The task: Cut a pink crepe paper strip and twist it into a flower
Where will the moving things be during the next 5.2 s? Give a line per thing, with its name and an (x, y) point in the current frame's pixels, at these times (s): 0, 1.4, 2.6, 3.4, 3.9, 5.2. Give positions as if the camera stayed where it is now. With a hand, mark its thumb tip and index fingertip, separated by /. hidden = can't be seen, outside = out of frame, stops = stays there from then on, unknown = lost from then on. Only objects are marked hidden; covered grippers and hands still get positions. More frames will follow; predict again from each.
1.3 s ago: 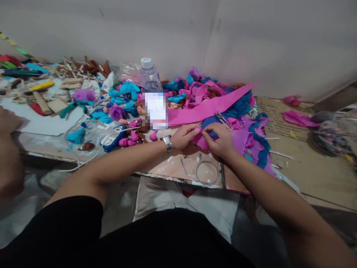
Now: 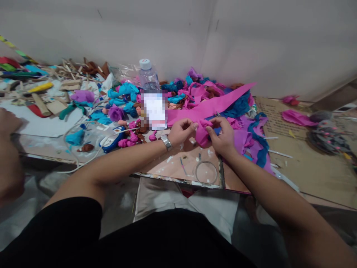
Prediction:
small pink crepe paper piece: (202, 133) (200, 141) (199, 137) stops
left hand: (198, 124)/(193, 129) (202, 131)/(201, 130) (199, 126)/(198, 128) (201, 129)/(201, 129) (202, 131)/(201, 130) (200, 129)/(200, 126)
right hand: (207, 126)/(209, 123) (199, 134)/(198, 128) (202, 132)/(202, 133) (201, 133)/(202, 133) (201, 133)/(202, 135) (200, 135)/(202, 132)

